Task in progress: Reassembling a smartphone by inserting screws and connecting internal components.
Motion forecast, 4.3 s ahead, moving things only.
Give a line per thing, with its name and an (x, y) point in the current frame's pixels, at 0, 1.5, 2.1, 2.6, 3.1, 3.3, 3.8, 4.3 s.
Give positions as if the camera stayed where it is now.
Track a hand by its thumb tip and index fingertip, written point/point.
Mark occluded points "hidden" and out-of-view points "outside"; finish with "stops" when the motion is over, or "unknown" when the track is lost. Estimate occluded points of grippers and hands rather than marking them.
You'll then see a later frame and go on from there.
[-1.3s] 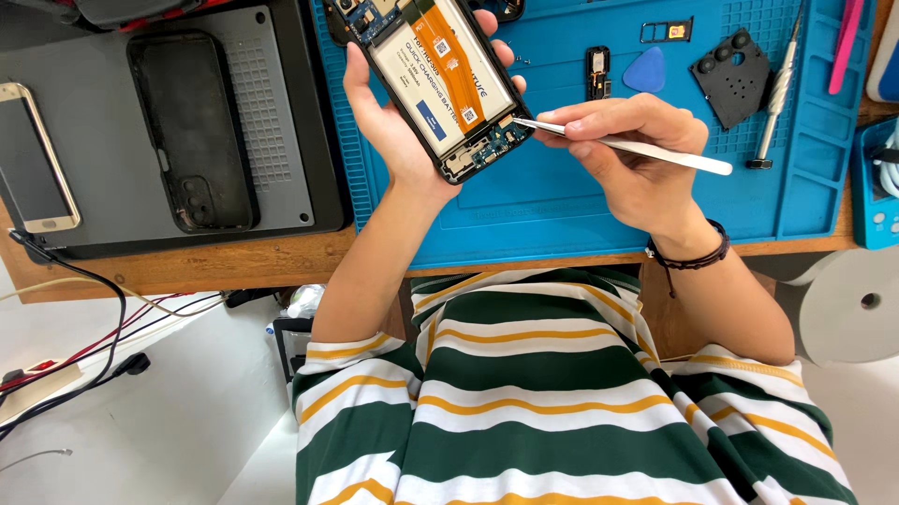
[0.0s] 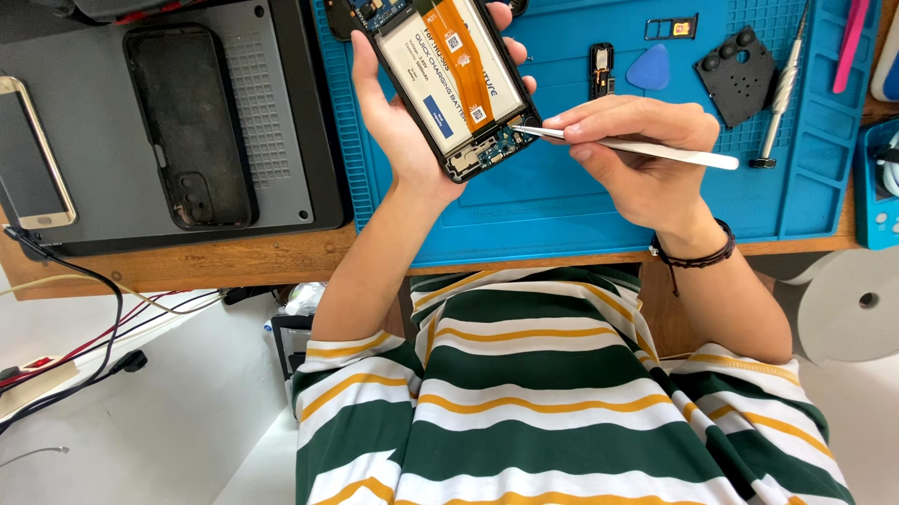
opened smartphone with orange flex cable: (440, 63) (444, 65) (457, 61) (483, 64) (498, 47) (485, 52) (470, 48) (478, 60)
silver tweezers: (628, 146) (631, 127) (668, 102) (607, 123) (611, 102) (579, 118) (655, 103) (698, 83)
left hand: (360, 40)/(480, 7) (352, 41)/(483, 13) (374, 35)/(508, 20) (412, 30)/(533, 26) (446, 48)/(544, 16) (455, 60)/(545, 23) (401, 34)/(526, 14) (450, 86)/(474, 2)
right hand: (576, 144)/(570, 134) (586, 133)/(572, 114) (632, 101)/(613, 99) (542, 152)/(564, 109) (534, 144)/(569, 102) (511, 153)/(544, 122) (573, 191)/(636, 115) (621, 101)/(676, 65)

